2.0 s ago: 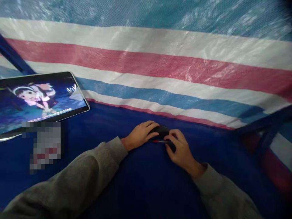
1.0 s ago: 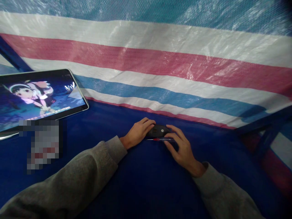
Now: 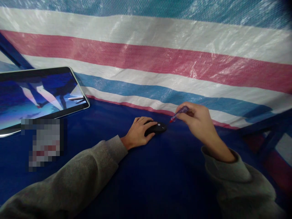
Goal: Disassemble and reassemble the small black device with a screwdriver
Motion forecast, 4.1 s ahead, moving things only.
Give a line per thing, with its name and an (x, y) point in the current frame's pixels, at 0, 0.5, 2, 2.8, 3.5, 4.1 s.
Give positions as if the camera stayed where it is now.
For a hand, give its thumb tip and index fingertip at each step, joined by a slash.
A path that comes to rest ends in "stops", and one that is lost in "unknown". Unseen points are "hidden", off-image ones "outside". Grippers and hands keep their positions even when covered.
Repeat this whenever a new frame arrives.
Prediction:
small screwdriver with clear and red handle: (175, 117) (170, 118) (166, 114) stops
left hand: (155, 134)/(159, 123) (156, 130)/(154, 127) (151, 119)/(150, 118) (153, 123)/(152, 120) stops
right hand: (177, 114)/(176, 115) (173, 116)/(172, 115) (173, 111)/(172, 109) (172, 108)/(172, 111) (170, 108)/(172, 114) (168, 111)/(170, 116)

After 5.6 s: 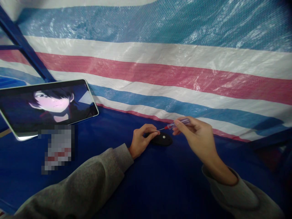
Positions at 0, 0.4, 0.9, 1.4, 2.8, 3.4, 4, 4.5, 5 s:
small black computer mouse: (161, 139) (161, 139) (161, 138) (162, 140) (166, 140) stops
small screwdriver with clear and red handle: (173, 125) (173, 126) (182, 127) (179, 127) (183, 130) stops
left hand: (158, 133)/(156, 130) (159, 133)/(158, 130) (162, 145)/(167, 138) (162, 145)/(167, 138) (162, 146)/(169, 140) stops
right hand: (175, 121)/(175, 125) (175, 122)/(175, 125) (182, 120)/(184, 126) (178, 123)/(180, 128) (184, 125)/(179, 121) (184, 126)/(179, 123) (184, 125)/(180, 125) (179, 125)/(180, 125) (181, 124)/(180, 124)

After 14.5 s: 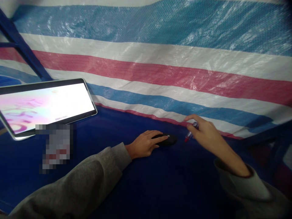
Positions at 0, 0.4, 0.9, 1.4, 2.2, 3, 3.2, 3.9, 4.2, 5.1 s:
small black computer mouse: (166, 140) (165, 140) (161, 140) (161, 140) (160, 138) stops
small screwdriver with clear and red handle: (188, 136) (189, 133) (181, 147) (175, 151) stops
left hand: (159, 146)/(168, 138) (158, 145)/(168, 138) (159, 136)/(161, 133) (161, 147)/(162, 134) (155, 136)/(157, 136) stops
right hand: (189, 124)/(184, 120) (191, 121)/(187, 118) (180, 133)/(176, 132) (174, 137)/(174, 135) (165, 144)/(163, 132) stops

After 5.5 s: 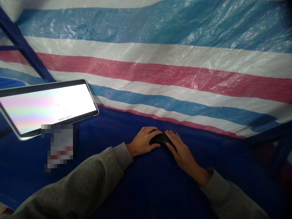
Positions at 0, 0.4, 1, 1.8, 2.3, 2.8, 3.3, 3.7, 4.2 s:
small screwdriver with clear and red handle: hidden hidden (177, 152) (178, 120) (174, 125) (176, 127) stops
right hand: (167, 144)/(164, 132) (168, 144)/(167, 131) (176, 137)/(173, 130) (178, 113)/(179, 107) (176, 120)/(173, 117) (175, 118)/(171, 118) (178, 122)/(172, 120) stops

